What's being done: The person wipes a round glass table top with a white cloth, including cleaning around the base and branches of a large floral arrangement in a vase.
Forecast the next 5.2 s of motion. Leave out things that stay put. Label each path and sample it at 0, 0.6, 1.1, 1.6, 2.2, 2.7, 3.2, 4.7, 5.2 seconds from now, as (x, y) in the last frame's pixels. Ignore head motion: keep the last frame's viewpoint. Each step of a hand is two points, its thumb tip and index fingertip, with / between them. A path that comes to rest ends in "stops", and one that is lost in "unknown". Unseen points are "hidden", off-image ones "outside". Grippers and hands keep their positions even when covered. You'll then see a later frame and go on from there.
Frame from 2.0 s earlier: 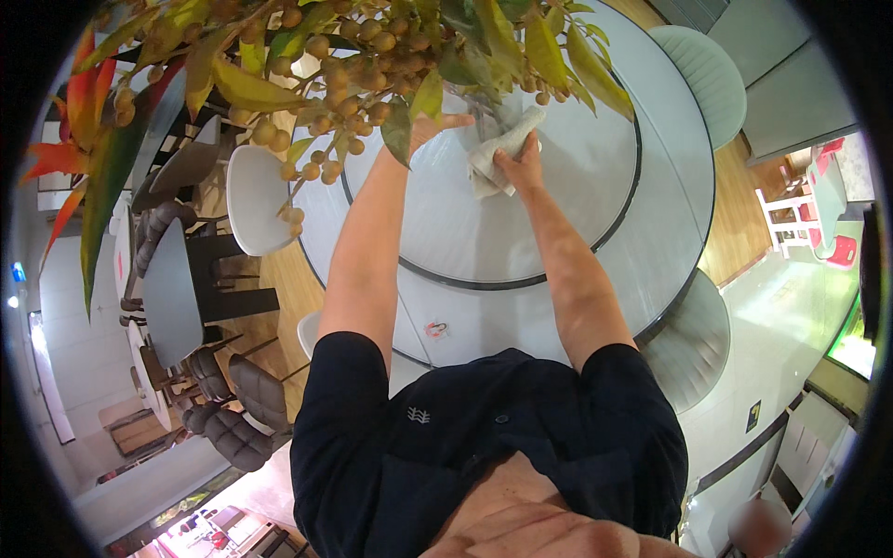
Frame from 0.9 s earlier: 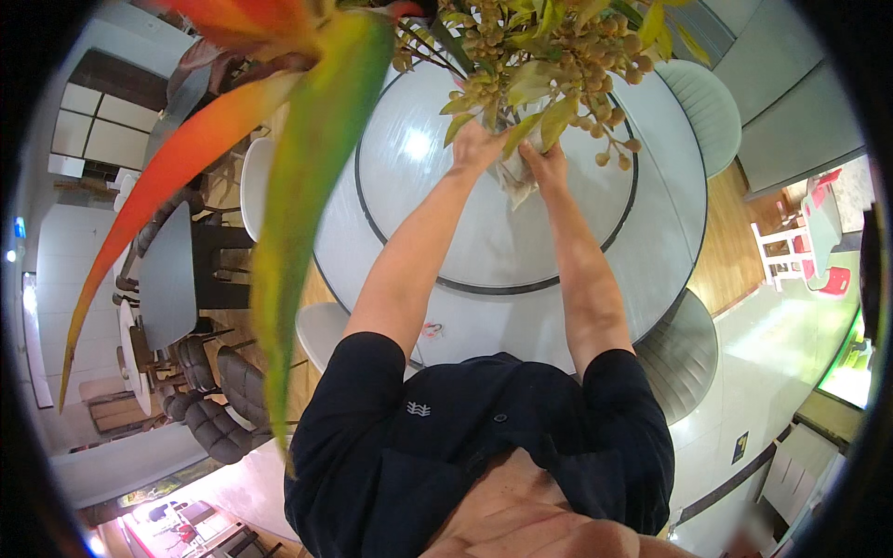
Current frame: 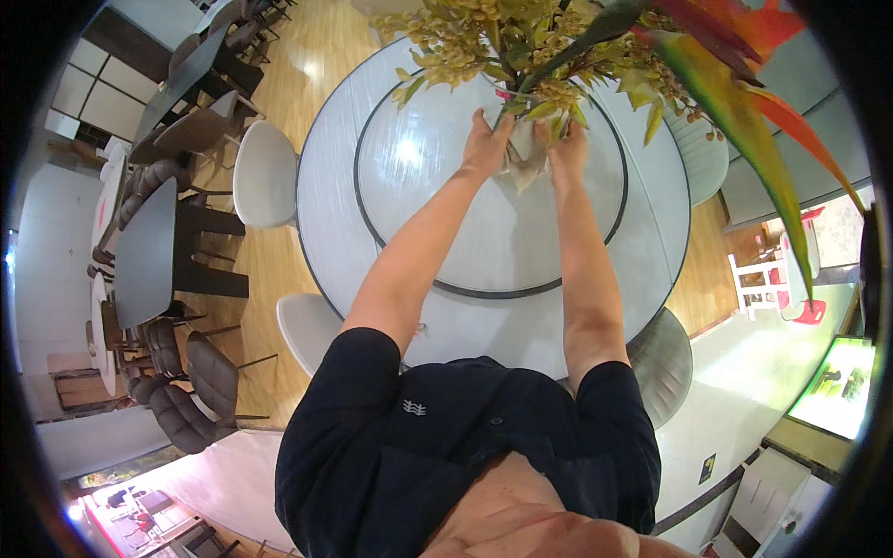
white cloth: (527, 153) (496, 133) (491, 141) (491, 156) (493, 162) (508, 160) (501, 150) (489, 146) (479, 160)
glass vase with flower arrangement: (522, 106) (490, 102) (474, 102) (473, 103) (481, 111) (483, 106) (485, 99) (476, 102) (470, 86)
left hand: (511, 116)/(473, 110) (470, 79)/(474, 73) (465, 78)/(465, 68) (469, 76)/(467, 64) (459, 72)/(468, 65) (469, 84)/(469, 73) (477, 73)/(470, 65) (480, 81)/(457, 61) (476, 62)/(470, 61)
right hand: (534, 121)/(565, 108) (496, 120)/(543, 91) (483, 146)/(523, 124) (486, 159)/(521, 139) (490, 164)/(518, 144) (506, 160)/(523, 143) (496, 152)/(522, 135) (486, 138)/(518, 122) (490, 152)/(520, 139)

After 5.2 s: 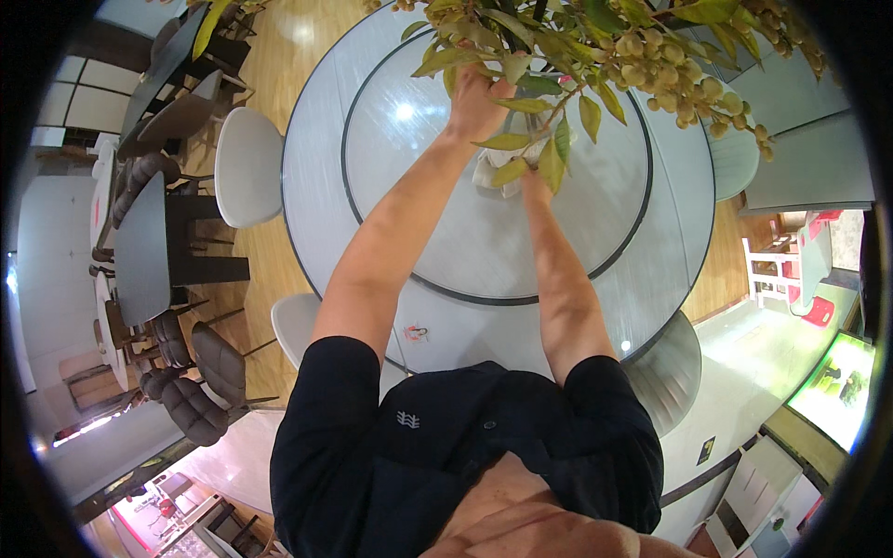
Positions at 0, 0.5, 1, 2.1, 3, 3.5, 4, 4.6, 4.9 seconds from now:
white cloth: (508, 167) (536, 181) (548, 182) (571, 143) (568, 145) (566, 154) (549, 156) (570, 116) (564, 115)
glass vase with flower arrangement: (513, 98) (535, 95) (536, 92) (521, 77) (534, 88) (534, 90) (526, 90) (532, 75) (527, 78)
left hand: (527, 65)/(515, 56) (519, 49)/(532, 35) (565, 65)/(545, 41) (558, 92)/(520, 60) (574, 121)/(541, 80) (588, 121)/(566, 74) (567, 111)/(540, 74) (564, 123)/(540, 76) (547, 130)/(535, 83)
right hand: (521, 158)/(559, 146) (543, 175)/(579, 158) (562, 176)/(587, 153) (577, 139)/(603, 131) (555, 132)/(595, 114) (555, 156)/(576, 148) (539, 149)/(552, 156) (554, 123)/(564, 134) (539, 125)/(556, 132)

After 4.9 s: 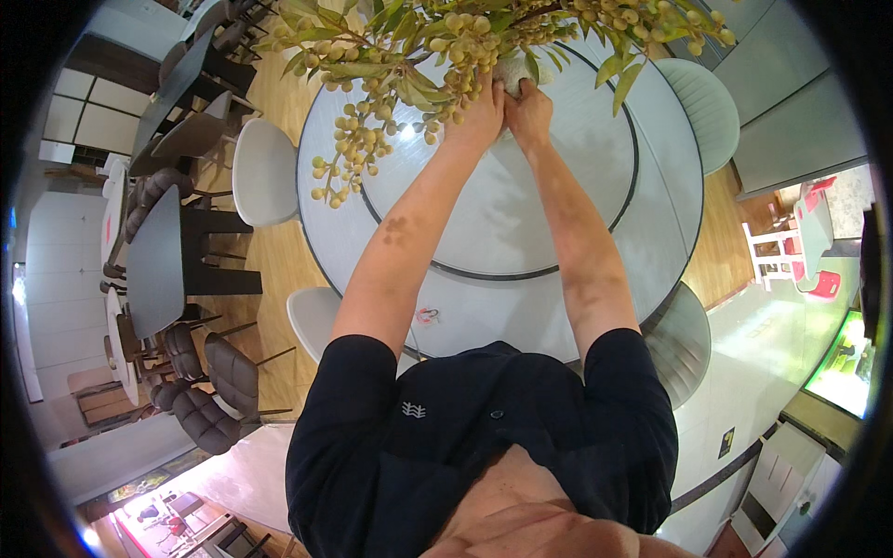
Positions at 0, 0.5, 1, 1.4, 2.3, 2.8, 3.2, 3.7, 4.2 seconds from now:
white cloth: (516, 78) (505, 139) (500, 134) (501, 140) (484, 198) (488, 218) (484, 230) (473, 227) (473, 190)
glass vase with flower arrangement: (500, 73) (494, 92) stops
round glass turntable with black rim: (497, 159) (497, 159) (497, 159) (497, 159) (482, 150) (482, 148) (480, 147) (486, 155) (488, 157)
left hand: (500, 87)/(484, 53) (484, 137)/(481, 110) (496, 151)/(479, 118) (501, 161)/(483, 127) unknown
right hand: (497, 89)/(514, 94) (497, 125)/(516, 123) (497, 135)/(507, 124) (496, 140)/(505, 133) (487, 196)/(496, 197) (492, 220)/(502, 221) (490, 240)/(499, 237) (477, 246)/(485, 220) (480, 202)/(474, 178)

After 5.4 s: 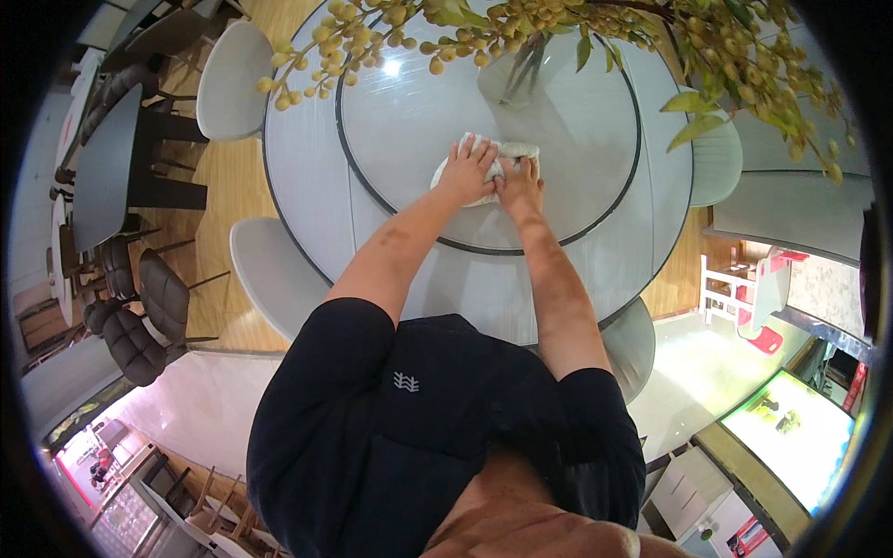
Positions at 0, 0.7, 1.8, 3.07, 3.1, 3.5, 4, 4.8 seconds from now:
white cloth: (493, 166) (501, 193) (449, 190) (486, 142) (486, 144) (496, 180) (495, 227) (494, 244)
right hand: (496, 180)/(502, 158) (501, 210)/(509, 189) (447, 209)/(453, 184) (502, 144)/(511, 123) (501, 147)/(509, 125) (496, 193)/(505, 171) (494, 248)/(505, 224) (488, 262)/(506, 235)

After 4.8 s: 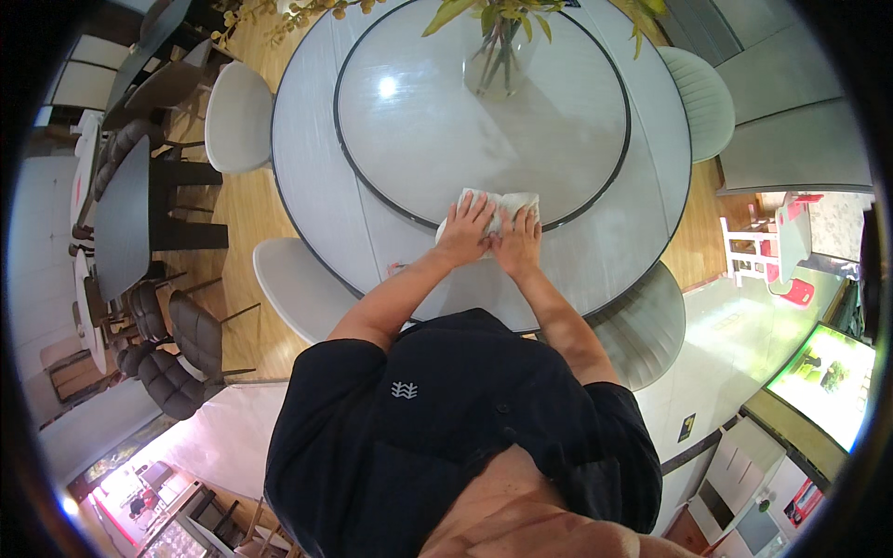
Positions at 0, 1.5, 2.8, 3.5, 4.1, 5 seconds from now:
white cloth: (494, 218) (485, 185) (475, 135) (502, 180) (514, 210) (479, 203)
round glass turntable with black rim: (481, 114) (475, 108) (503, 108) (505, 111) (503, 111) (512, 113)
left hand: (486, 240)/(489, 200) (452, 193)/(414, 167) (437, 135)/(419, 104) (480, 189)/(488, 163) (493, 238)/(502, 203) (462, 225)/(461, 192)
right hand: (492, 235)/(504, 208) (479, 195)/(501, 164) (463, 146)/(485, 113) (496, 196)/(507, 160) (511, 233)/(522, 197) (473, 227)/(483, 188)

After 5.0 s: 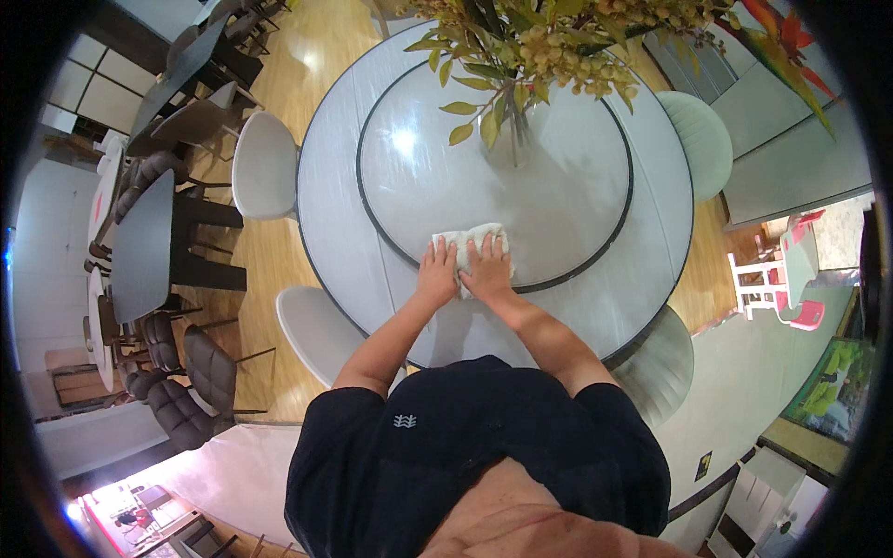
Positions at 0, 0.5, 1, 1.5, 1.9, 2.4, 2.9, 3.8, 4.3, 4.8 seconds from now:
white cloth: (467, 252) (462, 235) (489, 205) (500, 240) (496, 272) (458, 306) (234, 325) (217, 334) (428, 482) (710, 481)
glass vase with flower arrangement: (513, 114) (513, 114) (513, 114) (513, 114) (513, 114) (513, 114) (513, 114) (281, 239) (369, 314) (531, 353)
round glass turntable with black rim: (495, 173) (492, 178) (497, 174) (492, 180) (488, 191) (489, 177) stops
left hand: (452, 272)/(452, 243) (449, 256)/(444, 224) (481, 219)/(477, 190) (484, 253)/(488, 223) (475, 286)/(483, 256) (435, 306)/(433, 280) (383, 267)/(382, 238) (286, 210)/(268, 173) (375, 284)/(352, 216) (548, 319)/(519, 236)
right hand: (462, 274)/(471, 240) (456, 256)/(466, 220) (486, 223)/(498, 190) (495, 255)/(508, 226) (494, 285)/(503, 262) (478, 303)/(487, 292) (274, 356)/(227, 357) (243, 373)/(195, 366) (462, 497)/(441, 496) (743, 499)/(777, 481)

